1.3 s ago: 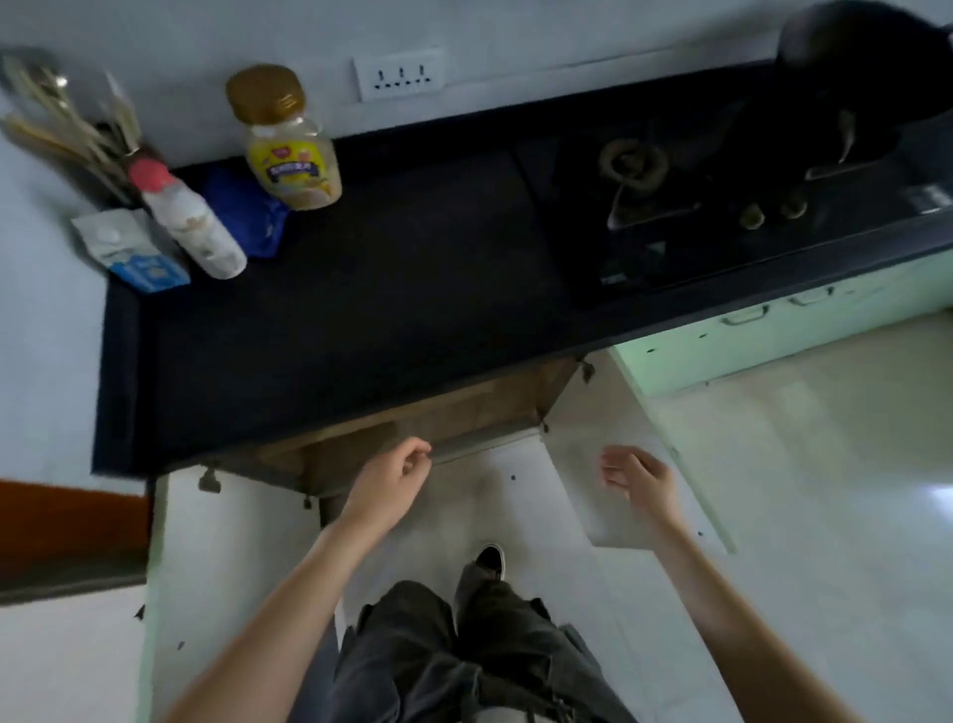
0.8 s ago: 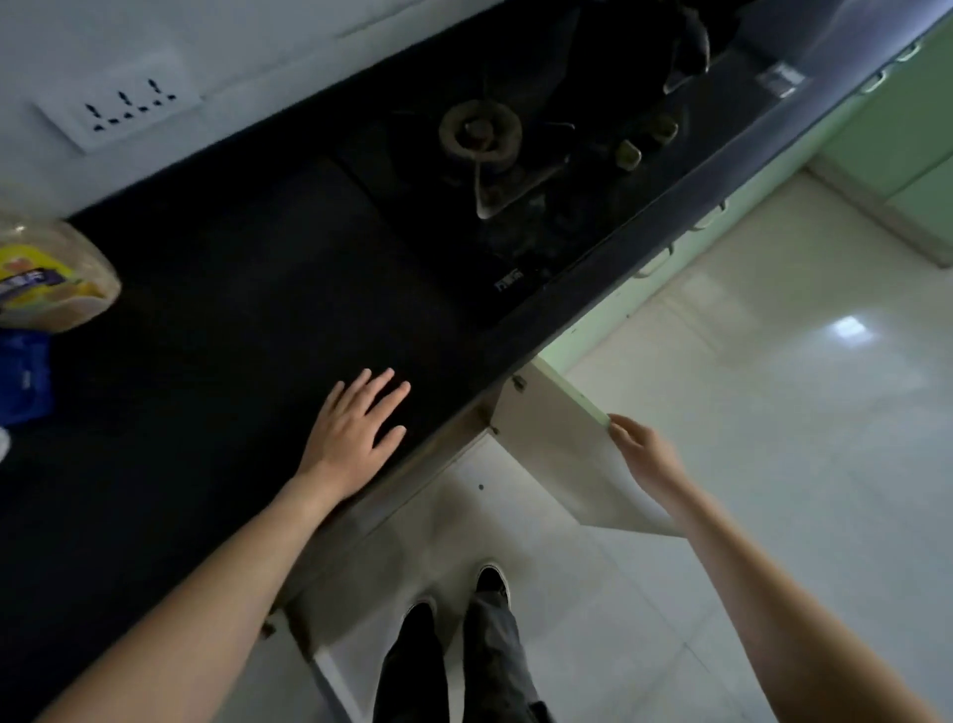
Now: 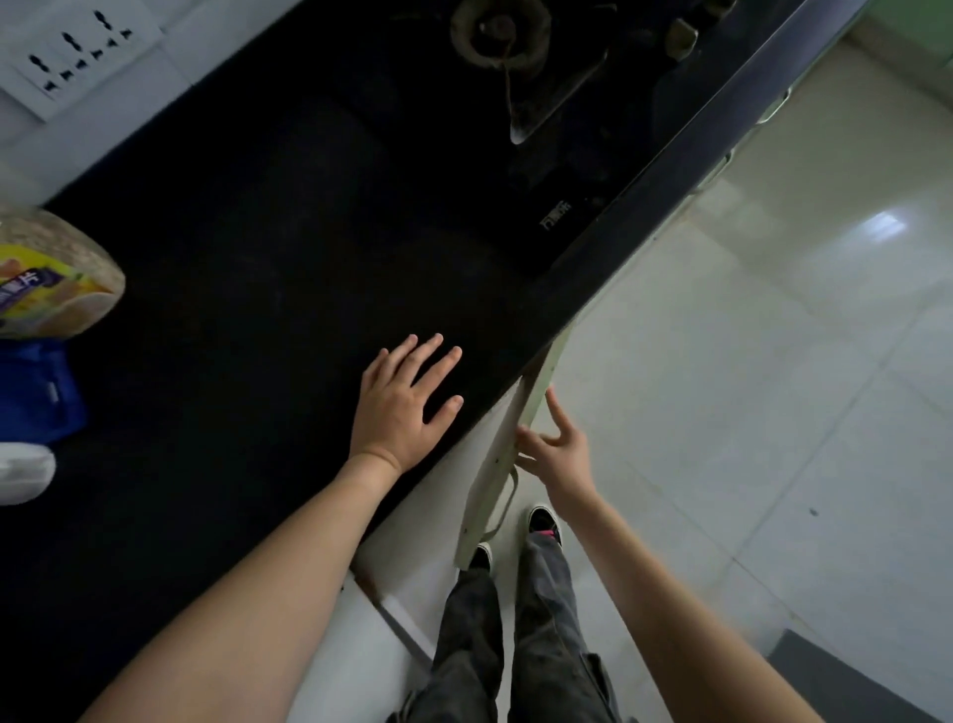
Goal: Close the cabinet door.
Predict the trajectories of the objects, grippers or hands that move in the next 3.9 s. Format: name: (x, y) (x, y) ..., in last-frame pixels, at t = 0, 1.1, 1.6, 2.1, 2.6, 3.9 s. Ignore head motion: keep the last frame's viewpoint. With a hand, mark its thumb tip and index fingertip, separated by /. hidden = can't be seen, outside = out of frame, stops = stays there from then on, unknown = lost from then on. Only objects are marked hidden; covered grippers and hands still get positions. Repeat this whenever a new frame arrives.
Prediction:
pale green cabinet door: (506, 455) (367, 608) stops
pale green cabinet door: (357, 663) (357, 663) (357, 663) outside outside (265, 669)
left hand: (453, 396)/(452, 352) (438, 389)/(441, 361) outside/(192, 714) outside outside (293, 617)/(255, 640)
right hand: (517, 431)/(548, 388) (512, 422)/(504, 409) (270, 601)/(243, 569) (266, 607)/(225, 584) (263, 607)/(220, 585) (263, 601)/(217, 587)

